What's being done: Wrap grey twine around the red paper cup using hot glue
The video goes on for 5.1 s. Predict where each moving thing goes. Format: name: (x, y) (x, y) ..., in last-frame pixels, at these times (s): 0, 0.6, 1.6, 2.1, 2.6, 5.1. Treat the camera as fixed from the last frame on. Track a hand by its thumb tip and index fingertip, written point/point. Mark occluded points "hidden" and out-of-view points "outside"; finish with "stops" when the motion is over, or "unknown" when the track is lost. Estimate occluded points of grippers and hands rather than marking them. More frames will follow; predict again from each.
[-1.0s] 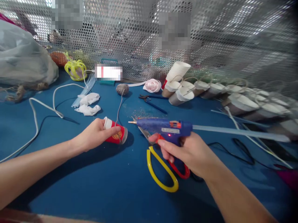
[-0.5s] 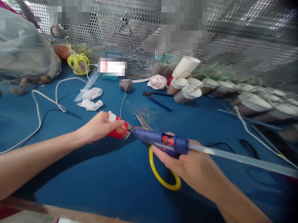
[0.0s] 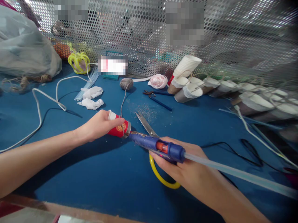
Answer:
blue hot glue gun: (159, 147) (162, 142) (160, 132) (163, 136) (162, 137) (160, 132)
right hand: (153, 149)/(155, 154) (153, 146)/(156, 152) (154, 142)/(150, 141) (161, 147)/(150, 144) (166, 141)/(151, 146) (156, 142)/(150, 139)

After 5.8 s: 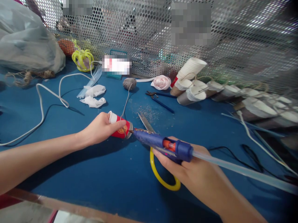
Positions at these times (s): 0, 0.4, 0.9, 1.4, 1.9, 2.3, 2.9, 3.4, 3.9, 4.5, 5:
red paper cup: (120, 127) (120, 127) (120, 127) (120, 128) (121, 129) (122, 129) (126, 136) (125, 137) (127, 140) stops
blue hot glue gun: (165, 146) (162, 149) (165, 146) (163, 132) (175, 115) (176, 115) (178, 121) stops
grey twine strand: (126, 105) (126, 105) (126, 105) (126, 105) (126, 105) (126, 105) (131, 113) (150, 119) (146, 120) (140, 117) (136, 116)
left hand: (127, 122)/(121, 132) (126, 122)/(120, 133) (127, 122)/(119, 133) (126, 124)/(120, 132) (126, 125)/(122, 133) (128, 127)/(122, 136) (130, 139)/(119, 147) (132, 131)/(126, 138) (133, 140)/(126, 147) (129, 146)/(119, 154) (129, 147)/(117, 155)
right hand: (156, 148)/(158, 152) (155, 152)/(157, 157) (156, 148)/(158, 153) (157, 138)/(150, 139) (165, 122)/(170, 123) (173, 114)/(174, 123) (127, 118)/(127, 128) (147, 109)/(149, 114) (142, 112)/(145, 119) (135, 119)/(139, 124) (131, 123)/(136, 129)

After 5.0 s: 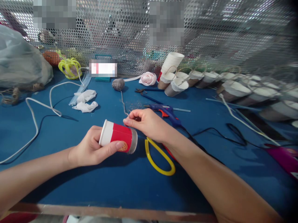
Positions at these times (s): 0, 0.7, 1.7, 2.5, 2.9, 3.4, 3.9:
red paper cup: (119, 137) (115, 132) (111, 124) (114, 122) (114, 126) (119, 131) (118, 133)
grey twine strand: (126, 113) (123, 111) (121, 107) (122, 105) (122, 105) (119, 105) (119, 105)
left hand: (122, 143)/(112, 152) (119, 124)/(118, 131) (115, 115)/(118, 121) (115, 115)/(120, 118) (116, 114)/(120, 119) (124, 130)/(122, 136) (124, 130)/(120, 137)
right hand: (123, 121)/(128, 126) (123, 116)/(126, 122) (119, 120)/(126, 126) (123, 112)/(128, 122) (124, 126)/(133, 130) (137, 124)/(127, 124) (137, 118)/(129, 116)

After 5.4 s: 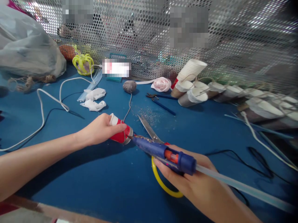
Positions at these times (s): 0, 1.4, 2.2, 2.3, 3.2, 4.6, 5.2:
blue hot glue gun: (166, 155) (166, 151) (167, 148) (166, 152) (166, 147) (164, 158) (196, 138)
left hand: (127, 126)/(120, 136) (127, 128)/(124, 137) (127, 127)/(123, 137) (127, 126)/(123, 136) (127, 129)/(119, 140) (126, 126)/(113, 134) (129, 129)/(121, 138)
right hand: (159, 156)/(159, 164) (159, 154)/(159, 161) (159, 151)/(160, 160) (158, 153)/(159, 160) (159, 150)/(159, 158) (156, 160)/(158, 165) (171, 140)/(176, 154)

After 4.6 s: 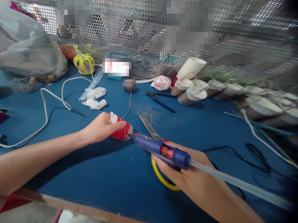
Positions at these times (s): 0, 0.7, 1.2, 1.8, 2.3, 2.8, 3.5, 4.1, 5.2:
red paper cup: (121, 128) (124, 128) (125, 133) (129, 139) (125, 139) (127, 143) (126, 143) (124, 141) (123, 123)
blue hot glue gun: (162, 152) (190, 131) (174, 112) (177, 118) stops
grey twine strand: (129, 107) (129, 107) (129, 107) (128, 112) (148, 118) (148, 119) (139, 115) (132, 115) (119, 103)
left hand: (127, 123)/(114, 131) (129, 126)/(122, 135) (129, 138)/(117, 147) (130, 146)/(123, 153) (132, 133)/(124, 141) (133, 139)/(125, 148) (129, 147)/(114, 156) (127, 147)/(111, 156) (126, 131)/(129, 132)
right hand: (155, 155)/(157, 160) (169, 136)/(174, 149) (167, 113)/(165, 114) (128, 120)/(129, 128) (149, 106)/(151, 112) (147, 108)/(150, 115) (138, 116)/(141, 123) (133, 122)/(136, 129) (144, 112)/(143, 128)

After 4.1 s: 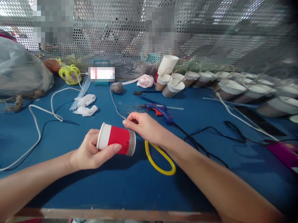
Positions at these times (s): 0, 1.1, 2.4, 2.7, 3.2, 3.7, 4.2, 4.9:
red paper cup: (116, 139) (113, 124) (115, 129) stops
blue hot glue gun: (160, 111) (160, 111) (160, 111) (158, 109) (158, 117) (148, 128) (147, 129) (148, 136)
grey twine strand: (121, 115) (107, 106) stops
left hand: (119, 145)/(106, 156) (117, 130)/(121, 130) (119, 123)/(119, 131) (119, 122)/(119, 131) (117, 121)/(117, 131) (116, 121)/(117, 129) stops
right hand: (123, 121)/(127, 127) (129, 111)/(132, 124) (163, 104)/(164, 107) (162, 116)/(164, 115) (149, 127)/(148, 127) (143, 138)/(154, 149) (142, 138)/(147, 145) (143, 145)/(151, 155)

